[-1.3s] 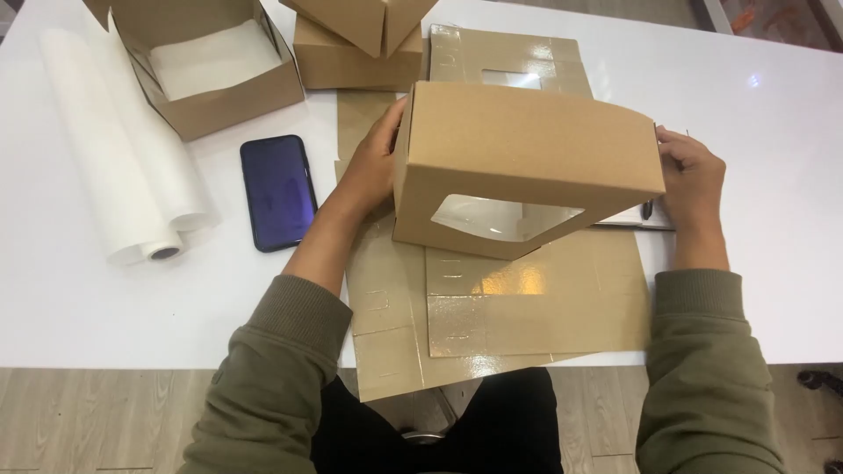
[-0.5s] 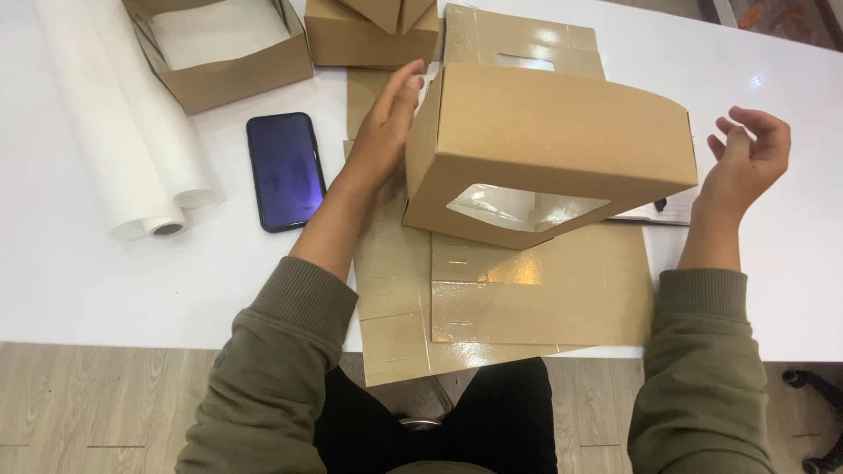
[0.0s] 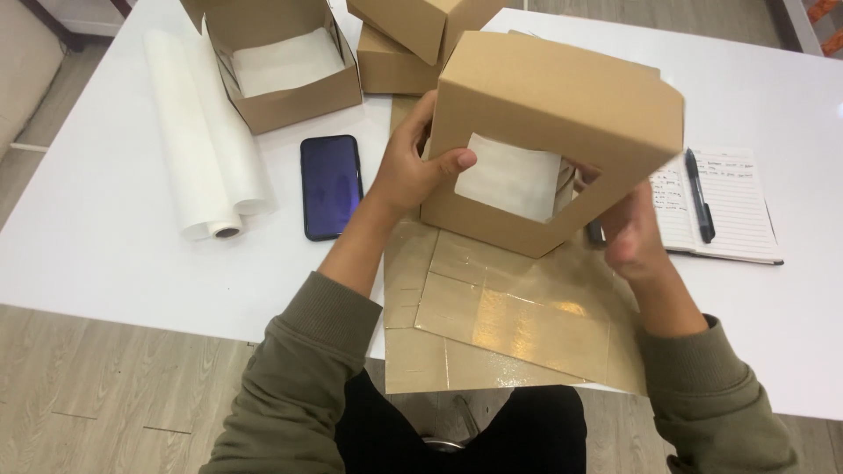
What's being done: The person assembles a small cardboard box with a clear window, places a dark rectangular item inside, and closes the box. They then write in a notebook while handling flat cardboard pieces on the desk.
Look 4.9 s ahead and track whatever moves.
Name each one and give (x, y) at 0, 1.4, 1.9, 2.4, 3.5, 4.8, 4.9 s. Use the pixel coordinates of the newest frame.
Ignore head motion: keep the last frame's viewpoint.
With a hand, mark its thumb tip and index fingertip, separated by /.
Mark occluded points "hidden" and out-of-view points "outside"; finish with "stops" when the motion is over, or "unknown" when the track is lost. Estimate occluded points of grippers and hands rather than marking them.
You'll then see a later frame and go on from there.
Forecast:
brown cardboard box with clear window: (547, 145) (540, 177) (535, 151) (523, 150) (522, 151) (534, 181) (534, 181)
left hand: (475, 159)/(463, 86) (478, 133)/(473, 101) (459, 123)/(445, 75) (495, 142)/(469, 70) (506, 232)/(514, 182) (480, 204)/(502, 168) (460, 149)/(437, 100)
right hand: (625, 263)/(594, 138) (624, 167)/(635, 122) (601, 199)/(655, 117) (533, 234)/(550, 164) (537, 224)/(553, 192) (646, 176)/(653, 139) (631, 154)/(633, 126)

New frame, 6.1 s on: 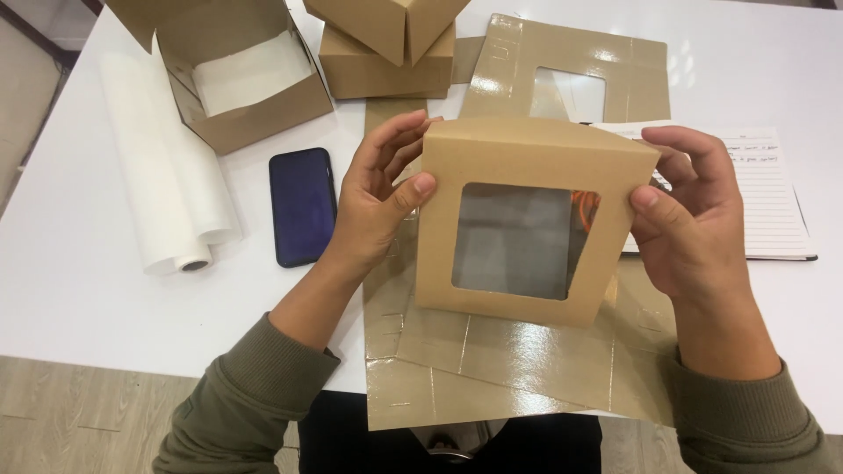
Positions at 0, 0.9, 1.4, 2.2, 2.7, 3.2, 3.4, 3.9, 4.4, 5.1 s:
brown cardboard box with clear window: (527, 224) (506, 217) (507, 225) stops
black pen: (715, 191) (715, 191) (715, 191) (753, 150) (814, 183) (796, 181) (798, 180) (797, 181) (798, 180) (829, 180)
left hand: (430, 177)/(419, 120) (431, 154)/(429, 131) (442, 169)/(447, 149) (434, 167)/(446, 154) stops
right hand: (637, 190)/(653, 139) (594, 162)/(587, 141) (581, 175)/(575, 151) (752, 153)/(797, 133) (732, 153)/(762, 162) (719, 157)/(731, 165) (720, 156)/(733, 165) (722, 155)/(735, 166) (726, 155)/(738, 168) (743, 153)/(771, 156)

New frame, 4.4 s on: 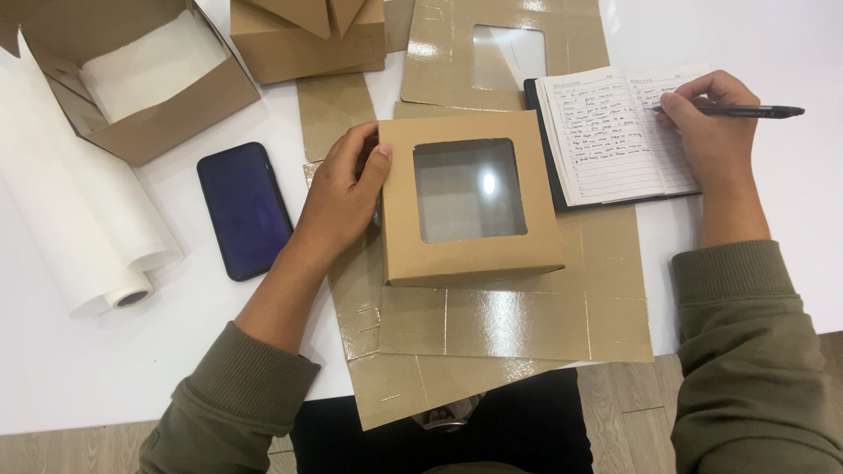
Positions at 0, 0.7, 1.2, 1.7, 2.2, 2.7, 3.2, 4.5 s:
black pen: (732, 111) (759, 107) (752, 103) (746, 105) (745, 104) (748, 104) (755, 105) (764, 104)
right hand: (665, 94)/(677, 106) (679, 91)/(705, 91) (684, 90)/(702, 98) (672, 95)/(688, 101) (674, 91)/(689, 100) (677, 91)/(692, 102) (686, 91)/(701, 100) (698, 89)/(715, 99)

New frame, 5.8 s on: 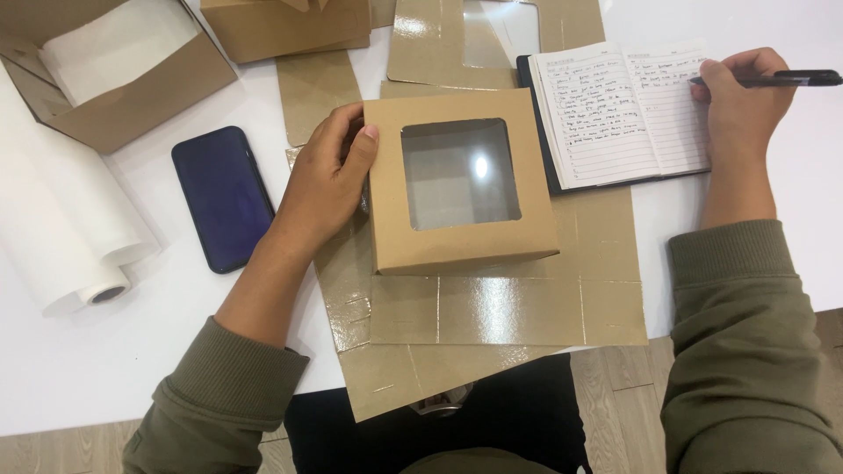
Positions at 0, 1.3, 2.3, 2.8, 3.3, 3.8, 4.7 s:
brown cardboard box with clear window: (460, 180) (461, 179) (457, 197) (459, 193) (463, 202) (453, 194) (436, 187)
black pen: (771, 80) (669, 132) (661, 152) stops
left hand: (369, 127)/(381, 113) (373, 137)/(379, 95) (377, 226)/(365, 164) (390, 221)/(362, 157) (381, 227)/(360, 167) (377, 256)/(336, 178) (239, 137)/(285, 111)
right hand: (704, 62)/(721, 75) (692, 122)/(653, 109) (542, 213)/(542, 156) (539, 213)/(537, 161) (541, 221)/(535, 167) (507, 272)/(528, 191) (477, 271)/(502, 198)

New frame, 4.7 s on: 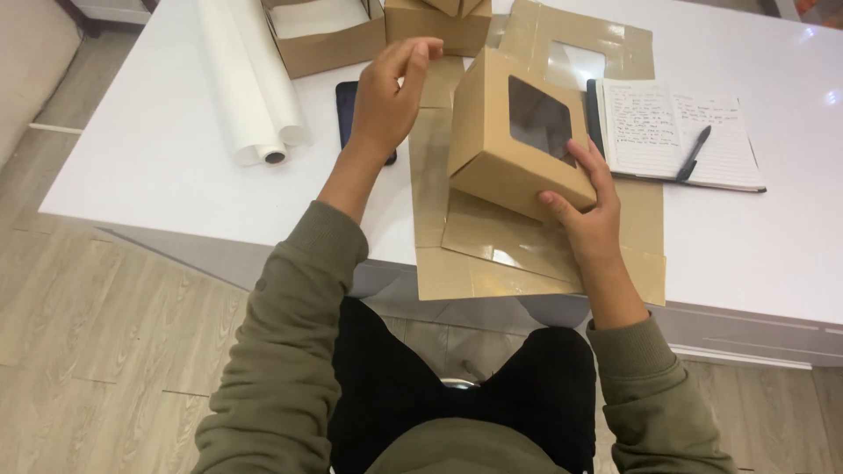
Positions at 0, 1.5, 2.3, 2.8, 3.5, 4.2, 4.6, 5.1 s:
brown cardboard box with clear window: (522, 134) hidden hidden outside hidden hidden hidden hidden
black pen: (693, 153) (693, 153) (715, 137) (626, 105) (741, 134) (717, 144) (707, 159) (699, 159)
left hand: (421, 56)/(443, 56) (446, 125)/(467, 118) (451, 124)/(466, 111) (499, 134)/(504, 93) (479, 147)/(498, 119) (483, 144)/(500, 125) (483, 146)/(502, 130) (483, 146)/(502, 132)
right hand: (540, 196)/(568, 148) (747, 58)/(761, 63) (689, 140)/(721, 126) (609, 108)/(626, 95) (729, 117)/(717, 111) (685, 117)/(691, 122) (648, 142)/(661, 144) (639, 144)/(649, 148)

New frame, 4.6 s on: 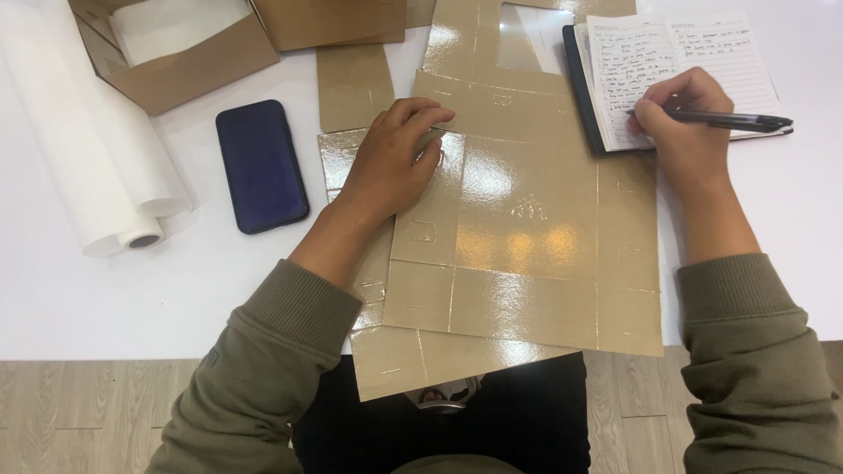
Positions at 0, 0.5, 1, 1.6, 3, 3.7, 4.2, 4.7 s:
black pen: (714, 118) (704, 119) (705, 117) (733, 117) (719, 117) (720, 115) (723, 114) (740, 117)
right hand: (638, 105)/(657, 108) (627, 108)/(641, 114) (633, 107)/(644, 113) (664, 95)/(675, 101) (642, 101)/(656, 109) (647, 100)/(659, 107) (650, 98)/(664, 108) (666, 96)/(682, 104)

